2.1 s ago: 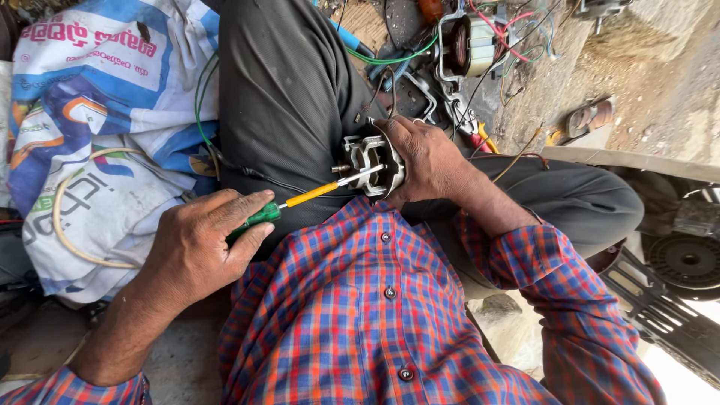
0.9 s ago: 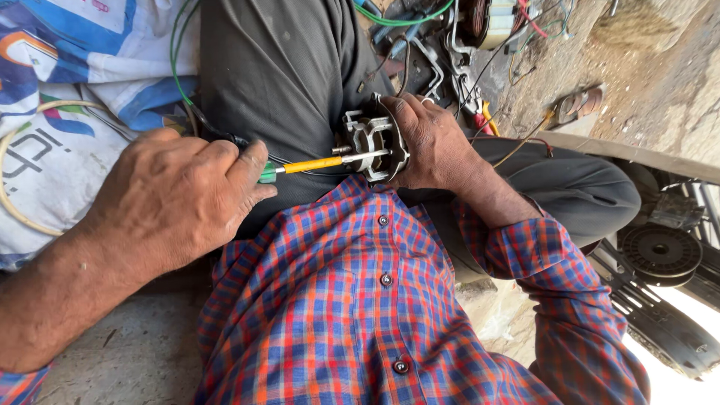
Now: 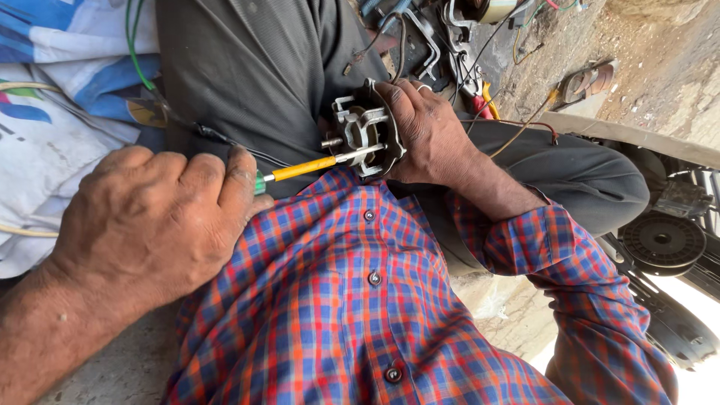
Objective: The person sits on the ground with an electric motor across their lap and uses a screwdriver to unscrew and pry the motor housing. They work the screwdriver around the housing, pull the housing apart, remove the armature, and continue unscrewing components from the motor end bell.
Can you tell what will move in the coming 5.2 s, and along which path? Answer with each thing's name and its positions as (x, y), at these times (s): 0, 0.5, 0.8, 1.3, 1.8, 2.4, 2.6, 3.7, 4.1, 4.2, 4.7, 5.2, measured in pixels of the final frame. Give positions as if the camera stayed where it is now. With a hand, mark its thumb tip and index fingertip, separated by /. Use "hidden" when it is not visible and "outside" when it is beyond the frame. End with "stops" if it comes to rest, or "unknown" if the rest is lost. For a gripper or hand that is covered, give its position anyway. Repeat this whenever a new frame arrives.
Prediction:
green-handled screwdriver with yellow shaft: (277, 174) (297, 167) (291, 159) (258, 131) (316, 123) (370, 92) (375, 66) outside (482, 35) (480, 38) (494, 39) outside
electric motor with silver end bracket: (369, 137) (377, 135) (378, 133) (352, 130) (353, 137) (366, 103) stops
left hand: (252, 211)/(229, 164) (295, 188)/(237, 189) (280, 196)/(227, 183) (247, 180)/(226, 145) (306, 167)/(298, 126) (329, 126)/(339, 79) (330, 112)/(347, 55) unknown
right hand: (371, 167)/(377, 83) (379, 167)/(396, 87) (392, 168)/(392, 91) (365, 171)/(377, 75) (374, 185)/(369, 83) (428, 93)/(461, 32) (428, 89)/(434, 38) (445, 18)/(434, 10) (437, 71)/(429, 65) (440, 74)/(431, 68) (458, 58)/(447, 54) (333, 9)/outside

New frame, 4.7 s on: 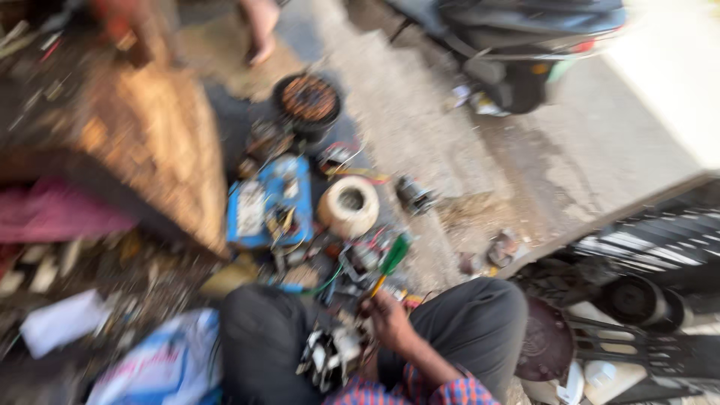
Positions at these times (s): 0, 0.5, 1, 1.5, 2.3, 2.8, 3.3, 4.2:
green-handled screwdriver with yellow shaft: (382, 279) (249, 296) (196, 322) (129, 356) stops
long tan-handled screwdriver: hidden hidden (190, 376) (394, 261) (424, 270) (415, 257) (415, 254) (420, 264)
left hand: (257, 262)/(244, 243) outside (101, 392)/(89, 371) (171, 335)/(162, 333) (47, 250)/(12, 255) (74, 247)/(49, 252) (41, 216)/(28, 224) (19, 239)/(20, 238)
right hand: (368, 297)/(362, 299) (289, 313)/(287, 309) (261, 390)/(262, 375) (382, 302)/(380, 300) (380, 339)/(377, 332) (374, 312)/(369, 309) (375, 307)/(372, 304) (378, 315)/(373, 310)

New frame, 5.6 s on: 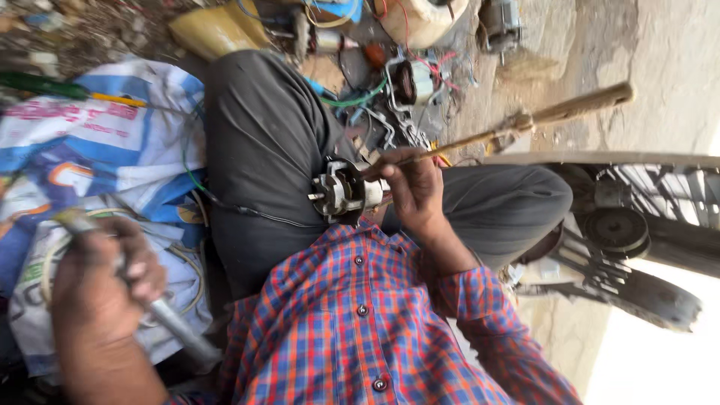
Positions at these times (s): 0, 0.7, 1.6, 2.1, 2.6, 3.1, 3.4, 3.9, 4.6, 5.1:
long tan-handled screwdriver: (495, 133) (422, 102) (308, 98) (295, 90) (304, 92) (288, 111) (294, 117) (279, 107) (285, 118) (296, 102)
steel pipe: (141, 290) (156, 196) (156, 196) (64, 141) (6, 163) (141, 180) (149, 167) (138, 143) (105, 168) (123, 171)
left hand: (64, 249)/(111, 242) (184, 231)/(172, 194) (174, 232)/(156, 176) (69, 186)/(2, 94) (70, 176)/(67, 160) (158, 209)/(118, 147) (162, 210)/(122, 154) (123, 188)/(101, 119) (122, 203)/(87, 141) (139, 205)/(107, 147)
right hand: (385, 168)/(386, 159) (357, 166)/(360, 160) (336, 168)/(346, 155) (341, 174)/(344, 159) (337, 173)/(340, 162) (331, 175)/(339, 167) (332, 177)/(339, 164) (332, 179)/(337, 168) (333, 178)/(338, 167) (334, 172)/(338, 164)

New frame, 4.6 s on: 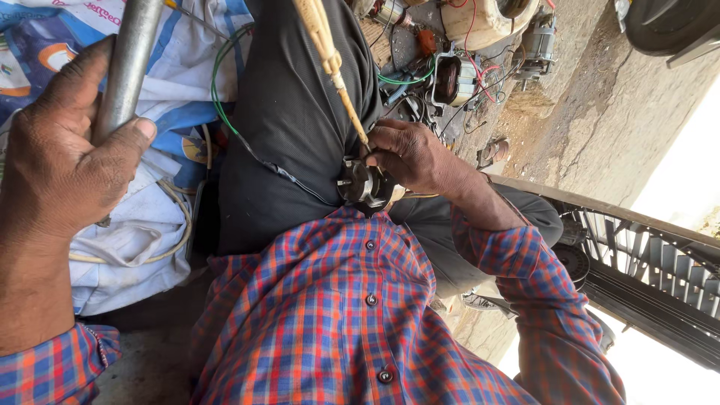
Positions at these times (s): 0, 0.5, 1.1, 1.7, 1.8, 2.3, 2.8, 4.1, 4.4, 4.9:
green-handled screwdriver with yellow shaft: hidden hidden hidden hidden hidden hidden hidden hidden (264, 189) (312, 214)
long tan-handled screwdriver: (340, 85) (354, 74) (353, 78) (331, 85) (332, 85) (329, 89) (309, 83) (397, 73) (429, 105) (429, 105)
steel pipe: (126, 79) (147, 90) (148, 103) (137, 103) (139, 101) (137, 100) (183, 65) (155, 133) stops
left hand: (142, 127)/(121, 41) (161, 135)/(145, 56) (169, 132)/(151, 52) (161, 127)/(140, 44) (161, 127)/(141, 45) (162, 123)/(141, 44) (139, 80)/(131, 37) outside (244, 222)/(241, 177) (290, 241)/(300, 203)
right hand: (368, 163)/(377, 153) (369, 157)/(376, 150) (366, 155)/(376, 154) (364, 159)/(372, 152) (364, 158)/(372, 153) (363, 162)/(374, 154) (366, 164)/(365, 157) (415, 156)/(428, 116) (380, 224)/(385, 149) (383, 230)/(382, 151)

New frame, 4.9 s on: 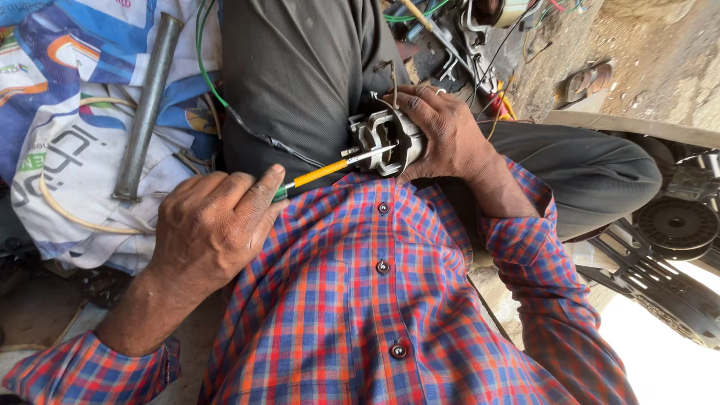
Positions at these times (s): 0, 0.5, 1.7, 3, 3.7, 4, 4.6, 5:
green-handled screwdriver with yellow shaft: (297, 182) (294, 177) (296, 177) (298, 174) (285, 154) (285, 152) (288, 142) (286, 143)
electric motor with silver end bracket: (388, 143) (386, 139) (388, 137) (386, 139) (377, 134) (376, 131) (378, 128) (379, 126)
left hand: (279, 211)/(280, 170) (269, 193)/(279, 173) (274, 203)/(282, 169) (288, 184)/(288, 187) (274, 180)/(251, 160) (282, 176)/(270, 133) (252, 159)/(269, 138) (248, 155)/(272, 135)

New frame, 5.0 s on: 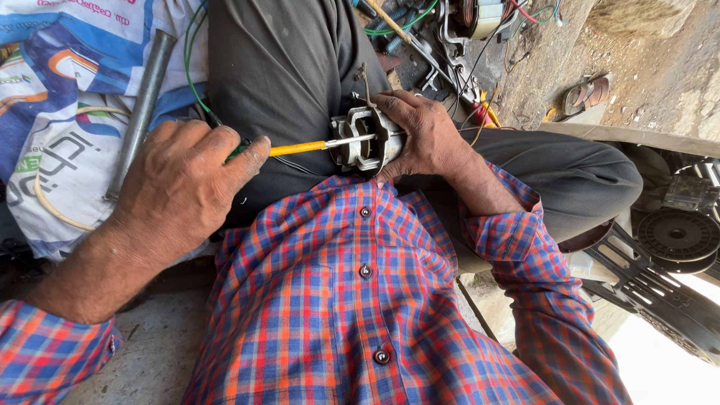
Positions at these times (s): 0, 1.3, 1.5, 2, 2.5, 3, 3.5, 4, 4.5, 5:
green-handled screwdriver with yellow shaft: (273, 151) (280, 152) (271, 136) (277, 148) (273, 141) (281, 146) (275, 147) (274, 127) (274, 143) (270, 135)
left hand: (238, 162)/(261, 144) (274, 157)/(241, 164) (259, 160)/(224, 132) (272, 148)/(227, 150) (263, 157)/(229, 146) (276, 177)/(242, 137) (254, 150)/(210, 164) (262, 149)/(206, 133) (279, 177)/(239, 125) (250, 135)/(206, 142)

